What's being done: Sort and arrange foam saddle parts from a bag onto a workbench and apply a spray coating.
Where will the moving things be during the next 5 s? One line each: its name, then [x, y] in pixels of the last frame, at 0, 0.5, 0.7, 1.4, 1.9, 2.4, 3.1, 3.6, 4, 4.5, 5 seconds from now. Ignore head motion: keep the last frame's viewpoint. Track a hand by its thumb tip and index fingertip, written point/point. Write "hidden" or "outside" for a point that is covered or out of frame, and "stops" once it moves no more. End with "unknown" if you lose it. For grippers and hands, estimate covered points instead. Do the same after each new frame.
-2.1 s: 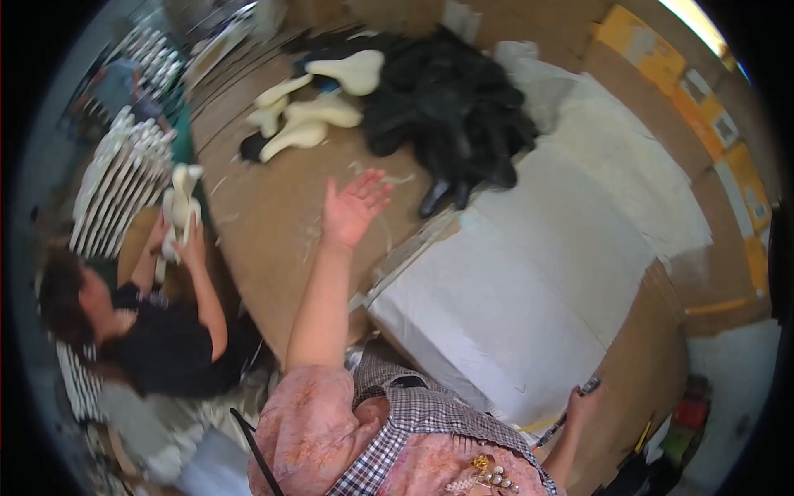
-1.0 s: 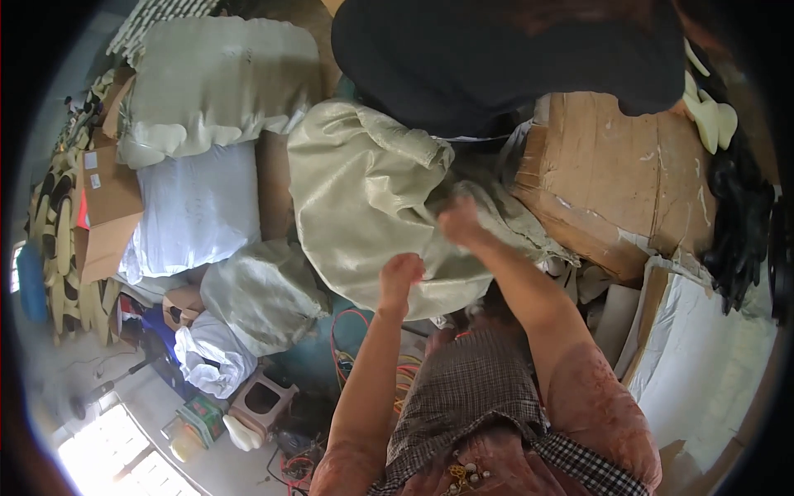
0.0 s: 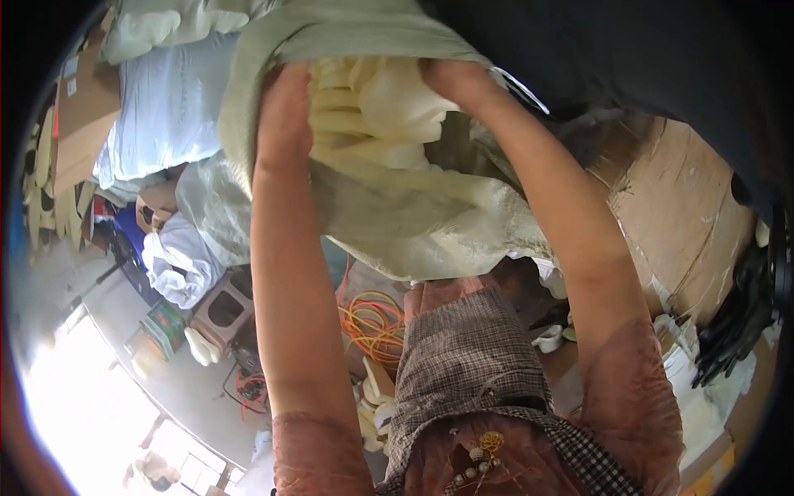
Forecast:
pale green woven sack: [385, 174] [387, 165] [389, 144] [408, 135] [401, 134] [412, 138] [527, 352] stops
stack of cream foam saddle pads: [372, 105] [381, 123] [385, 118] [438, 112] hidden hidden [430, 312] [672, 466] [636, 476] [630, 440] [621, 455]
left hand: [306, 50]/[306, 35] [369, 63]/[348, 45] [357, 39]/[336, 27] [323, 62]/[309, 52] [323, 74]/[308, 67] [316, 113]/[300, 102] [340, 398]/[277, 344] [676, 457]/[698, 434] [663, 474]/[673, 453] [657, 432]/[671, 414] [659, 431]/[660, 422]
right hand: [414, 55]/[414, 50] [433, 114]/[440, 104] [442, 128]/[449, 119] [450, 113]/[462, 109] [448, 109]/[447, 108] [447, 98]/[434, 94] [484, 354]/[465, 308] outside/[659, 476] outside/[631, 482] [612, 465]/[613, 452] [618, 482]/[624, 472]

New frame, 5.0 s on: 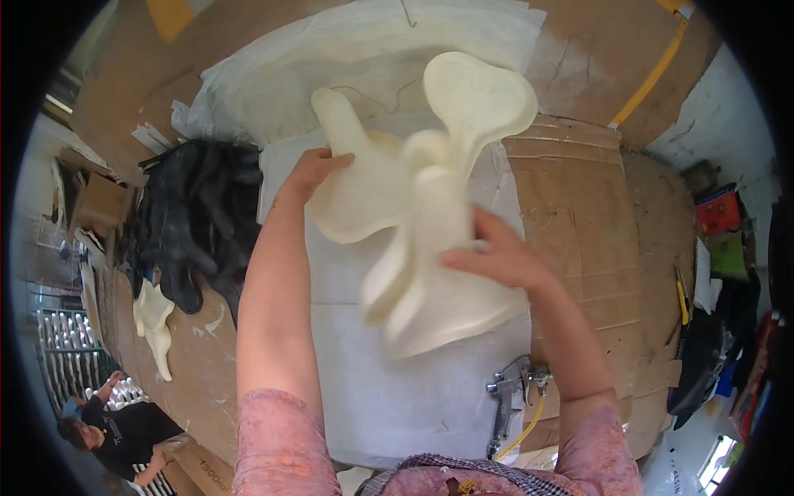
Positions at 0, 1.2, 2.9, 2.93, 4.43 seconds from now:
stack of cream foam saddle pads: [428, 236] [364, 224] stops
cream foam saddle pad: hidden hidden [392, 379] [388, 384] [333, 450]
left hand: [351, 158]/[349, 161] [241, 366]/[230, 352] outside outside outside
right hand: [444, 260]/[438, 210] [418, 255]/[420, 196] [417, 395]/[427, 384] [417, 400]/[425, 387] [440, 449]/[398, 410]

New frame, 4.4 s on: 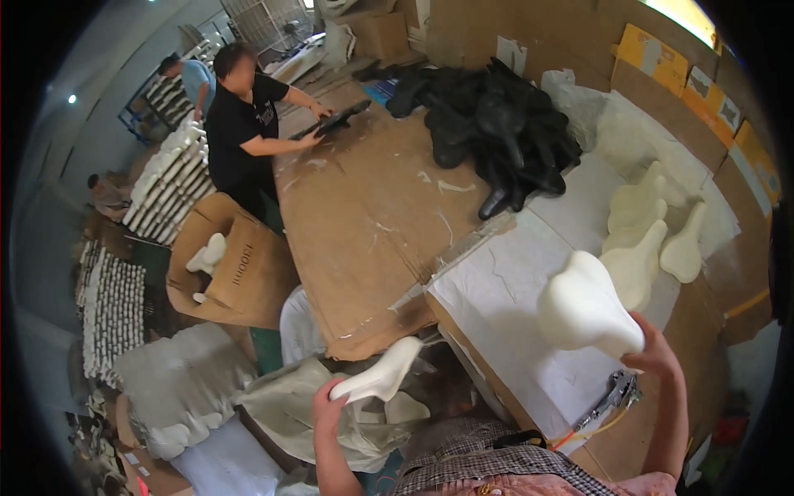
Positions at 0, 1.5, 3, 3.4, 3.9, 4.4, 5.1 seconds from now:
pale green woven sack: [316, 403] [316, 403] [325, 411] [311, 432] [315, 408] stops
cream foam saddle pad: [586, 304] [606, 301] [604, 269] stops
cream foam saddle pad: [382, 372] [610, 348] [573, 291] stops
small bunch of cream foam saddle pads: [377, 407] [377, 407] [377, 407] [377, 407] [355, 417] [354, 416] [341, 390]
left hand: [348, 398]/[342, 383] [605, 332]/[616, 305] [371, 422]/[346, 413] [278, 478]/[250, 480] [328, 434]/[312, 428] [344, 435]/[328, 417] [348, 434]/[334, 423]
right hand: [621, 357]/[620, 317] [660, 265]/[648, 266] [434, 391]/[436, 375] [377, 406]/[381, 406] [354, 401]/[353, 393] [363, 434]/[359, 430] [335, 419]/[315, 411]

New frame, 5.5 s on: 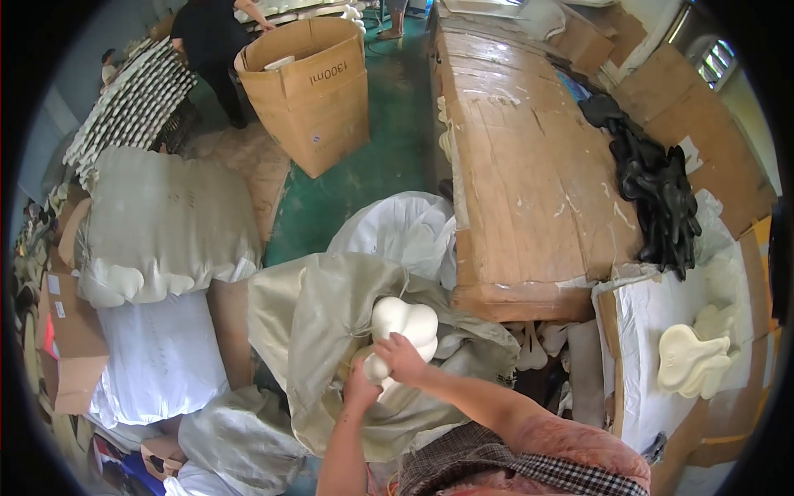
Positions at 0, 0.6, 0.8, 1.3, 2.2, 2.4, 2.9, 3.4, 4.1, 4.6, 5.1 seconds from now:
small bunch of cream foam saddle pads: [399, 337] [460, 328] [664, 335] [715, 398] [707, 398] stops
nested stack of cream foam saddle pads: hidden hidden hidden hidden [406, 382] [400, 371] [399, 386] [398, 392] [628, 320] [710, 415] [697, 418]
left hand: [380, 389]/[363, 359] [457, 359]/[442, 321] [649, 374]/[653, 324] [731, 397]/[728, 383] [444, 373]/[441, 370] [378, 371]/[365, 363] [386, 410]/[365, 388] [395, 418]/[370, 396] [596, 423]/[624, 340] [731, 408]/[723, 383] [674, 424]/[691, 405]
right hand: [391, 371]/[373, 346] [458, 362]/[482, 290] [646, 369]/[705, 307] [725, 395]/[738, 389] [565, 416]/[562, 410] [440, 377]/[435, 371] [434, 406]/[434, 407] [418, 409]/[418, 415] [589, 375]/[577, 365] [669, 435]/[664, 425] [641, 454]/[651, 456]

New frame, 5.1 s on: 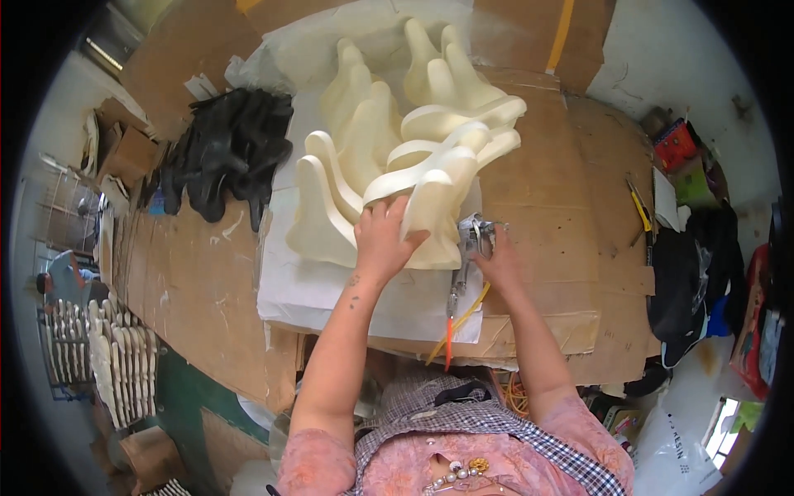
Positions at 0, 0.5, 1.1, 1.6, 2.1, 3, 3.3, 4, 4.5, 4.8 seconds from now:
pale green woven sack: [330, 451] [330, 451] [330, 451] [330, 451] [330, 451] [336, 458] [309, 474] [346, 467] [327, 452] [327, 452]
metal spray gun with hoses: [474, 238] [474, 238] [474, 238] [543, 242] [563, 266] stops
nested stack of cream foam saddle pads: [434, 180] [437, 186] [417, 194] [421, 205] [430, 232] stops
short stack of cream foam saddle pads: hidden hidden hidden hidden hidden [324, 461] [314, 469] [325, 478] [284, 356] [299, 274]
left hand: [423, 237]/[405, 197] [416, 230]/[391, 201] [395, 244]/[370, 241] [400, 239]/[374, 235] [321, 387]/[319, 387] [305, 488]/[308, 484] [270, 493]/[273, 486] outside [294, 422]/[289, 408] [303, 299]/[271, 279]
right hand: [482, 246]/[498, 224] [498, 178]/[505, 172] [500, 230]/[512, 210] [561, 244]/[570, 227] [363, 394]/[352, 390] [332, 445]/[325, 443] [311, 477]/[306, 478] [328, 481]/[320, 478] [296, 342]/[293, 317] [327, 236]/[351, 190]

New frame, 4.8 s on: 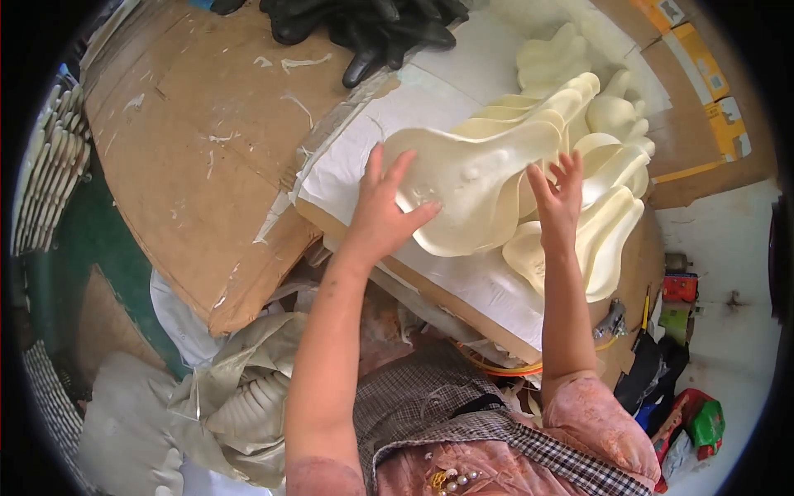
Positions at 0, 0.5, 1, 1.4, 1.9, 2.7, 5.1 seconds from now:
short stack of cream foam saddle pads: [471, 180] [410, 213] stops
long stack of cream foam saddle pads: [254, 409] [254, 409] [264, 403] [273, 423] [274, 429] [273, 453] [703, 289]
left hand: [420, 209]/[395, 151] [271, 333]/[267, 325] [220, 407]/[217, 406] [203, 420]/[198, 415] [214, 429]/[208, 422] [215, 453]/[205, 445] [739, 228]/[754, 185]
right hand: [526, 170]/[562, 152] [344, 357]/[329, 349] [286, 380]/[286, 367] [268, 388]/[265, 370] [269, 406]/[264, 391] [270, 438]/[264, 423] [664, 329]/[674, 325]

